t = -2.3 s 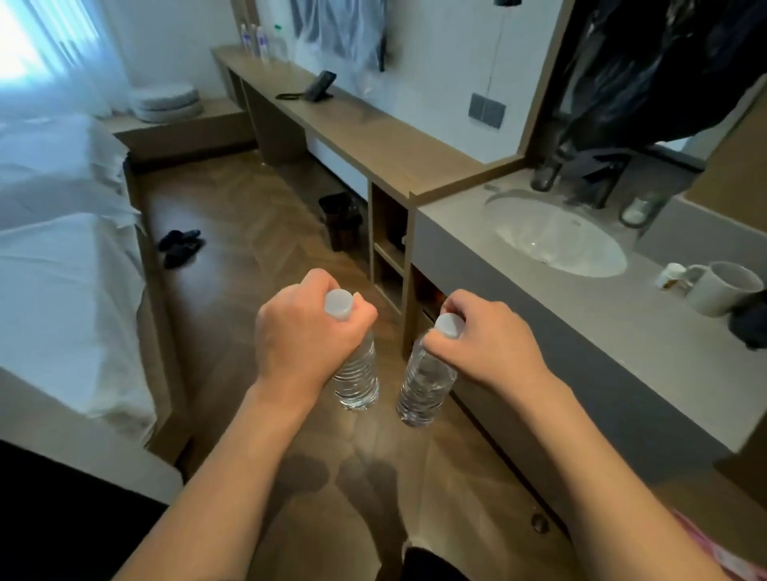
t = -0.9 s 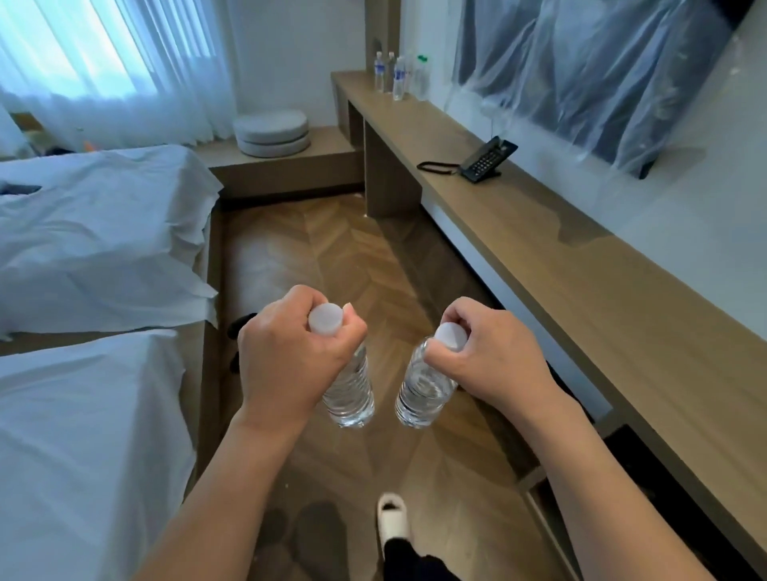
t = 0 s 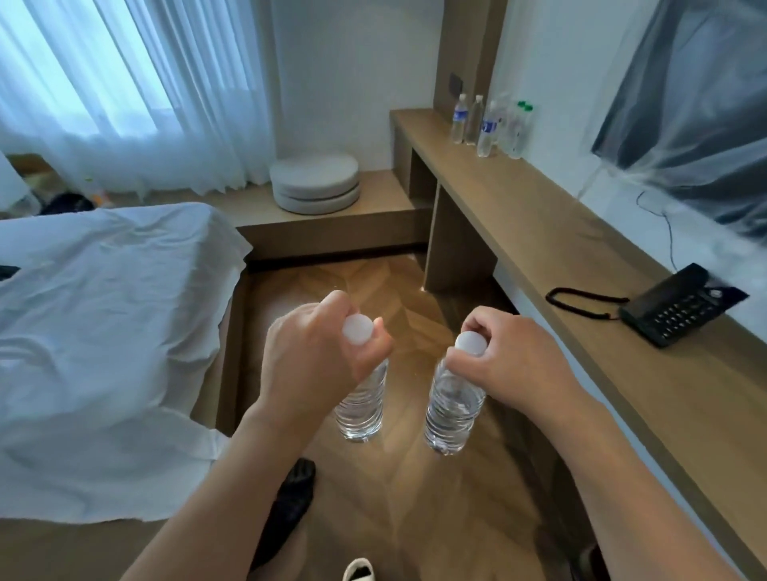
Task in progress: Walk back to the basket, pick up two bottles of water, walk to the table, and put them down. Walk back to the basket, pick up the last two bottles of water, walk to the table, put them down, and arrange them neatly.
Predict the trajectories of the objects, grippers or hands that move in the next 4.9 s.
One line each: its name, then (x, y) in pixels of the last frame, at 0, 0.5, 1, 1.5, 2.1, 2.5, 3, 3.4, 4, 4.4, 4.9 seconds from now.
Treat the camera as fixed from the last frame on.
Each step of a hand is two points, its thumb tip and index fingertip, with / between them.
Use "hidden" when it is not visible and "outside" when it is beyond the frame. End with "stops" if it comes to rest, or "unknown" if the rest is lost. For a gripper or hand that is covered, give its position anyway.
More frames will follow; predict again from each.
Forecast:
clear unlabeled water bottle: (361, 395) (350, 201) (363, 128) (399, 89) (431, 88) (441, 97) (441, 81) hidden hidden hidden hidden
clear unlabeled water bottle: (454, 401) (390, 197) (399, 123) (422, 88) (448, 87) (452, 92) (456, 83) hidden hidden hidden hidden
left hand: (379, 321)/(349, 329) (358, 160)/(345, 164) (369, 98)/(360, 100) (408, 71)/(399, 74) (442, 82)/(437, 82) (447, 100)/(446, 96) (474, 86)/(479, 88) (476, 107)/(488, 109) (502, 214)/(517, 221) (583, 386)/(616, 408) unknown
right hand: (441, 351)/(463, 345) (387, 183)/(399, 184) (401, 120)/(410, 120) (430, 93)/(436, 93) (455, 97)/(460, 97) (459, 103)/(468, 105) (469, 103)/(483, 101) (458, 126)/(475, 125) (465, 226)/(481, 235) (506, 400)/(527, 447) unknown

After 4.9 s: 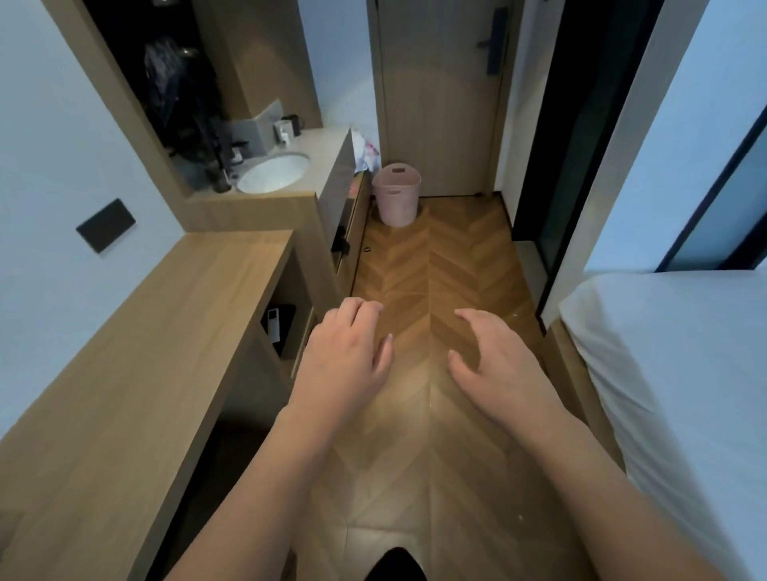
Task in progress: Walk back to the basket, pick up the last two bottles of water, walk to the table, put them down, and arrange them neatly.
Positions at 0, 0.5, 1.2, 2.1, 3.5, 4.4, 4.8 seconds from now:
blue-label water bottle: hidden hidden hidden hidden (405, 197) (392, 122) (410, 81)
blue-label water bottle: hidden hidden hidden hidden (407, 197) (397, 115) (409, 82)
left hand: (392, 334)/(383, 306) (427, 160)/(420, 151) (444, 103)/(440, 101) (424, 81)/(420, 82) (404, 196)/(398, 200) (393, 122)/(389, 124) (404, 76)/(402, 81)
right hand: (449, 350)/(455, 305) (464, 171)/(469, 154) (477, 99)/(477, 89) (451, 73)/(449, 68) (409, 196)/(407, 198) (399, 117)/(396, 114) (403, 81)/(400, 80)

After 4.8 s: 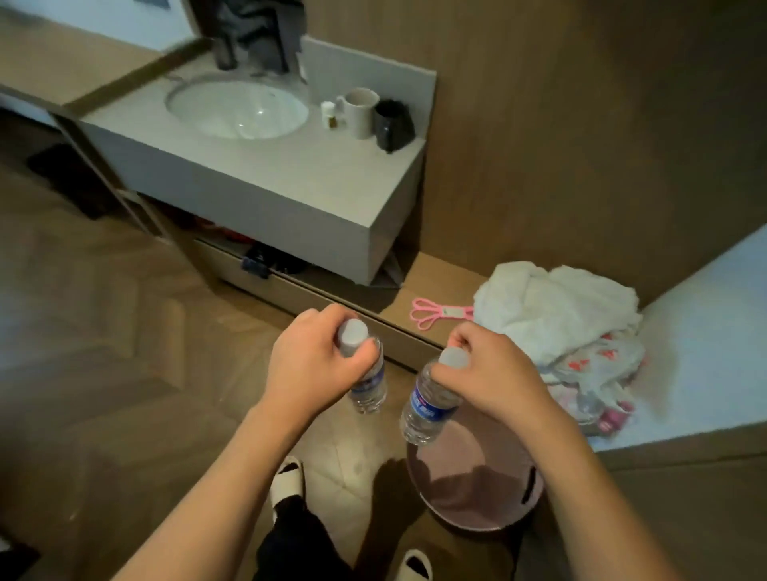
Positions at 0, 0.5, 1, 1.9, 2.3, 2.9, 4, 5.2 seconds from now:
blue-label water bottle: (364, 374) outside outside outside outside outside outside outside
blue-label water bottle: (431, 403) (137, 264) outside outside outside outside outside outside
left hand: (376, 341)/(360, 328) outside outside outside outside outside outside outside
right hand: (432, 370)/(455, 364) (86, 230)/(102, 216) outside outside outside outside outside outside

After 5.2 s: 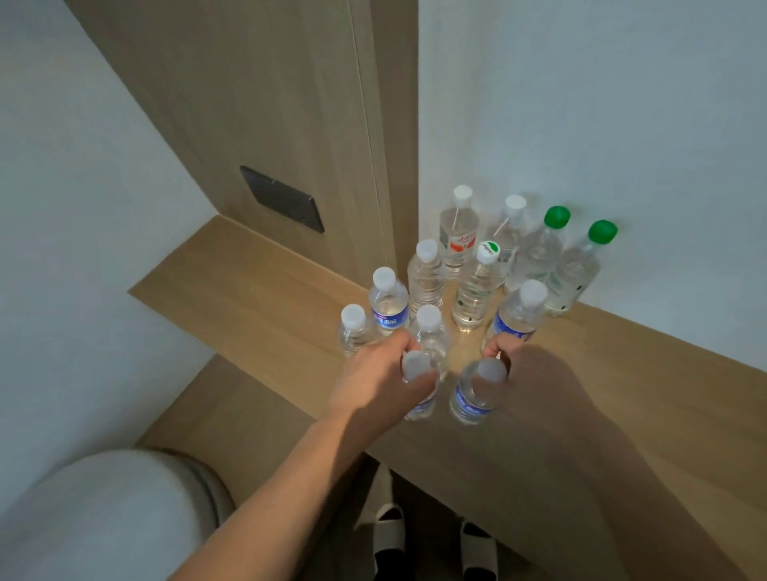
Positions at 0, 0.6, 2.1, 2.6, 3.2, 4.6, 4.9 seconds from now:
blue-label water bottle: (389, 305) (389, 305) (389, 305) (395, 315) (441, 169) (639, 281) (627, 289)
water bottle with blue portrait label: (515, 320) (515, 320) (510, 328) (507, 329) (555, 283) (667, 319) (652, 317)
left hand: (433, 368)/(415, 363) (441, 368)/(425, 351) (454, 248)/(446, 222) (398, 281)/(392, 271) (483, 59)/(438, 63) (698, 249)/(676, 221) (673, 259)/(653, 237)
right hand: (470, 380)/(488, 366) (462, 375)/(482, 361) (516, 293)/(527, 285) (510, 291)/(529, 289) (569, 225)/(599, 227) (723, 271)/(756, 275) (704, 275)/(732, 275)

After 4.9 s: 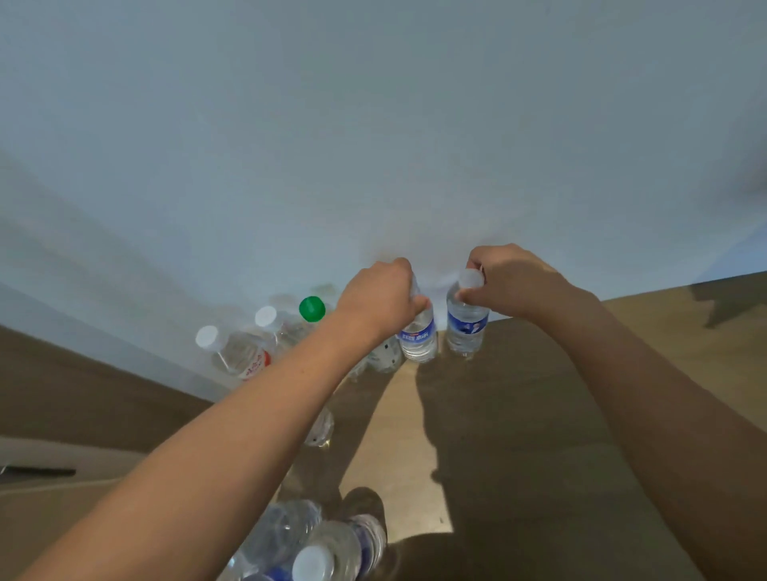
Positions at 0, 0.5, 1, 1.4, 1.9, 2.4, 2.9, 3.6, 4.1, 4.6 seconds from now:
water bottle with blue portrait label: (466, 317) (453, 321) (456, 321) (463, 302) stops
water bottle with green-and-white cap: (319, 428) (319, 428) (319, 428) (319, 428) (319, 428) (319, 428) (319, 428) (297, 409) (296, 411) (295, 419)
red-label water bottle: (237, 353) (237, 353) (249, 361) (252, 367) (251, 364) (257, 357) (257, 358) (244, 347) stops
red-label water bottle: (282, 329) (282, 329) (282, 329) (289, 355) (287, 354) (289, 350) (290, 349) (283, 332) stops
left hand: (426, 294)/(400, 281) (412, 296)/(399, 286) (222, 319)/(213, 310) (231, 333)/(207, 329) (216, 340)/(218, 326) (228, 336)/(228, 321) (231, 333)/(224, 324) (102, 496)/(109, 466) (91, 519)/(107, 482) (148, 571)/outside
right hand: (458, 291)/(476, 280) (445, 292)/(452, 282) (408, 279)/(420, 249) (259, 325)/(261, 304) (273, 321)/(253, 318) (271, 318)/(265, 311) (272, 326)/(268, 309) (240, 454)/(242, 424) (238, 420)/(234, 375) (174, 458)/(185, 425)

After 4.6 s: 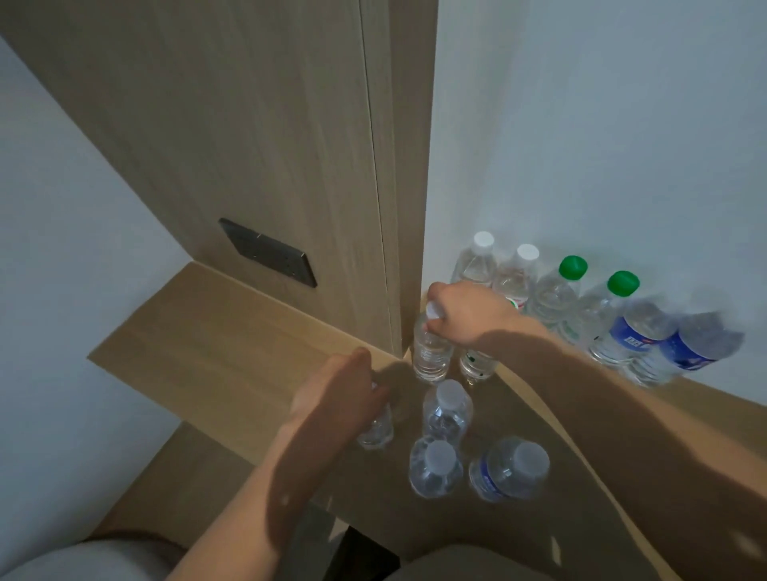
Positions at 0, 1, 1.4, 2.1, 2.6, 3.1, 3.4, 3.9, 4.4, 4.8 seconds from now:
clear unlabeled water bottle: (375, 422) (704, 352) (665, 369) (655, 370) stops
blue-label water bottle: (435, 466) (435, 466) (435, 466) (435, 466) (434, 463) (472, 432) (575, 338) (545, 338) (539, 339) (532, 349)
blue-label water bottle: (508, 470) (508, 470) (508, 470) (508, 470) (502, 468) (569, 424) (612, 348) (586, 359) (581, 352) (578, 356)
clear unlabeled water bottle: (433, 345) (765, 348) (713, 385) (721, 397) (713, 392) stops
left hand: (383, 380)/(363, 375) outside/(734, 250) (704, 345)/(682, 326) (641, 322)/(632, 303) (473, 485)/(460, 429) (535, 393)/(489, 370) (646, 291)/(603, 265) (579, 312)/(575, 287) (569, 316)/(558, 293) (530, 301)/(519, 279)
right hand: (425, 316)/(433, 297) outside (740, 349)/(764, 346) (730, 335)/(752, 325) (510, 476)/(506, 429) (582, 390)/(608, 369) (642, 335)/(646, 304) (616, 339)/(608, 312) (607, 321)/(603, 303) (583, 294)/(586, 272)

